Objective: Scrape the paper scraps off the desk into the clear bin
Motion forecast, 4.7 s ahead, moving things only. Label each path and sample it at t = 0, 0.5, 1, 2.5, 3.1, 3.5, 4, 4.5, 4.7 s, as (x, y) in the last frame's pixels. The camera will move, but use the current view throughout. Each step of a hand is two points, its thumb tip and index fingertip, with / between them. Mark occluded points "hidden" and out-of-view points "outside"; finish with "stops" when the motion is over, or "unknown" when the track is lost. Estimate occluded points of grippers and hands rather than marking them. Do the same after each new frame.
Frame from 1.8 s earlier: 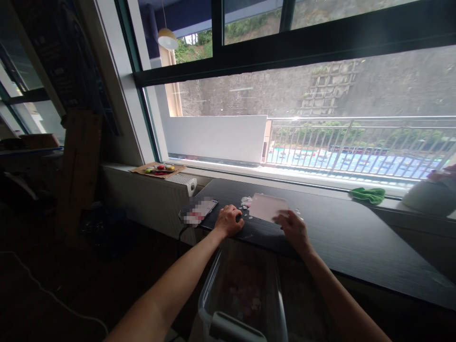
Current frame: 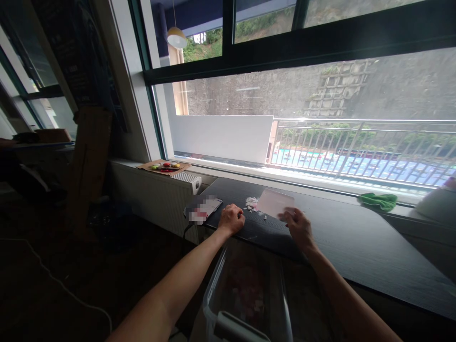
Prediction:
white plastic scraper card: (274, 204) (272, 209) (284, 211) (330, 219) (337, 218) (335, 217) (330, 216) stops
right hand: (283, 211)/(283, 210) (286, 217)/(283, 215) (298, 218)/(295, 217) (350, 228)/(346, 225) (351, 227)/(346, 224) (350, 227)/(346, 222) (347, 226)/(341, 221) stops

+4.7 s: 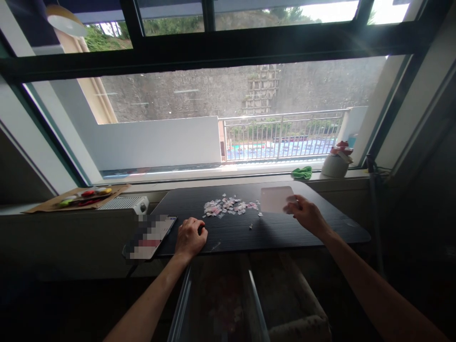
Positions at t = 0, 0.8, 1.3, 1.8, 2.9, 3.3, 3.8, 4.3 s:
white plastic scraper card: (276, 199) (276, 207) (275, 215) (279, 213) (283, 228) (291, 214) (272, 212) (240, 229)
right hand: (288, 204)/(285, 202) (289, 211)/(286, 207) (289, 217)/(285, 214) (289, 218)/(290, 216) (296, 232)/(298, 232) (302, 222)/(302, 221) (281, 219)/(283, 219) (249, 235)/(252, 235)

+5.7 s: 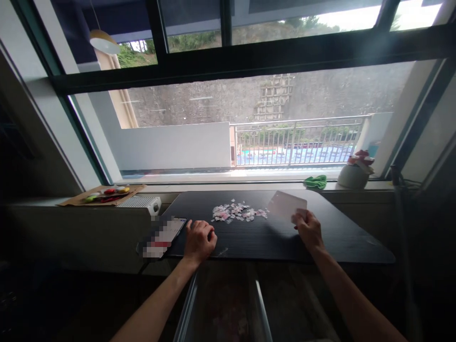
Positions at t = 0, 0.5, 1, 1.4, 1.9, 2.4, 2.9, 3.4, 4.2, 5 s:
white plastic scraper card: (286, 208) (271, 209) (275, 211) (271, 213) (272, 212) (274, 213) (270, 214) (274, 215) (274, 214) (275, 227)
right hand: (294, 213)/(294, 211) (280, 214)/(277, 214) (285, 216)/(282, 215) (284, 217)/(280, 216) (284, 216)/(280, 215) (286, 216)/(282, 215) (282, 216)/(278, 214) (287, 216)/(282, 215) (287, 218)/(282, 214) (292, 220)/(282, 213)

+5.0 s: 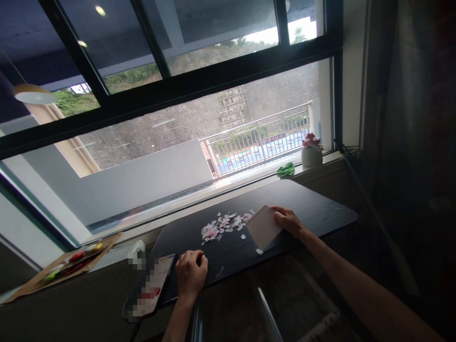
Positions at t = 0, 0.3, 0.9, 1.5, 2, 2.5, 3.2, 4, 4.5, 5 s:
white plastic scraper card: (264, 227) (262, 227) (261, 231) (257, 221) (254, 225) (259, 231) (256, 232) (261, 234) (256, 213) (253, 216)
right hand: (275, 215)/(265, 211) (273, 215)/(264, 210) (271, 218)/(262, 214) (269, 216)/(264, 210) (268, 219)/(262, 213) (270, 220)/(262, 215) (267, 222)/(260, 218) (271, 220)/(263, 217) (268, 214)/(267, 207) (266, 217)/(262, 210)

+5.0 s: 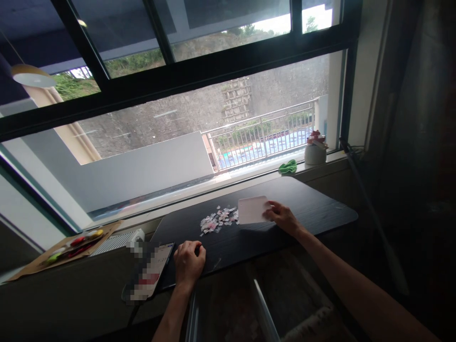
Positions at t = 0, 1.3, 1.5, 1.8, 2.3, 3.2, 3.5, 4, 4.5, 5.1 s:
white plastic scraper card: (253, 211) (258, 213) (257, 214) (258, 220) (257, 222) (259, 228) (257, 228) (258, 211) (250, 212) (260, 213)
right hand: (265, 212)/(262, 205) (272, 211)/(266, 207) (271, 212)/(265, 207) (272, 212)/(265, 209) (270, 213)/(263, 211) (269, 214)/(263, 214) (268, 216)/(261, 215) (271, 210)/(266, 207) (263, 211)/(261, 207) (273, 208)/(267, 205)

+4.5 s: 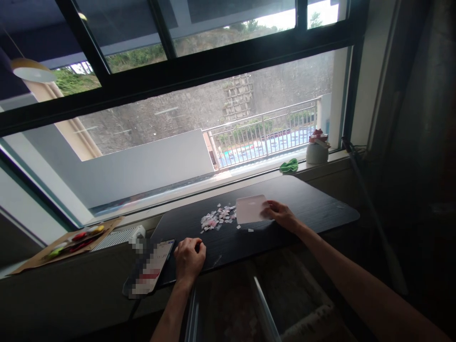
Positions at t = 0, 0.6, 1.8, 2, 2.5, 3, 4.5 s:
white plastic scraper card: (251, 210) (260, 211) (264, 222) (264, 223) (265, 222) (265, 223) (283, 217)
right hand: (264, 209)/(262, 206) (274, 206)/(268, 204) (275, 206)/(269, 209) (275, 206)/(269, 209) (277, 206)/(270, 209) (277, 206)/(271, 210) (295, 205)/(292, 206)

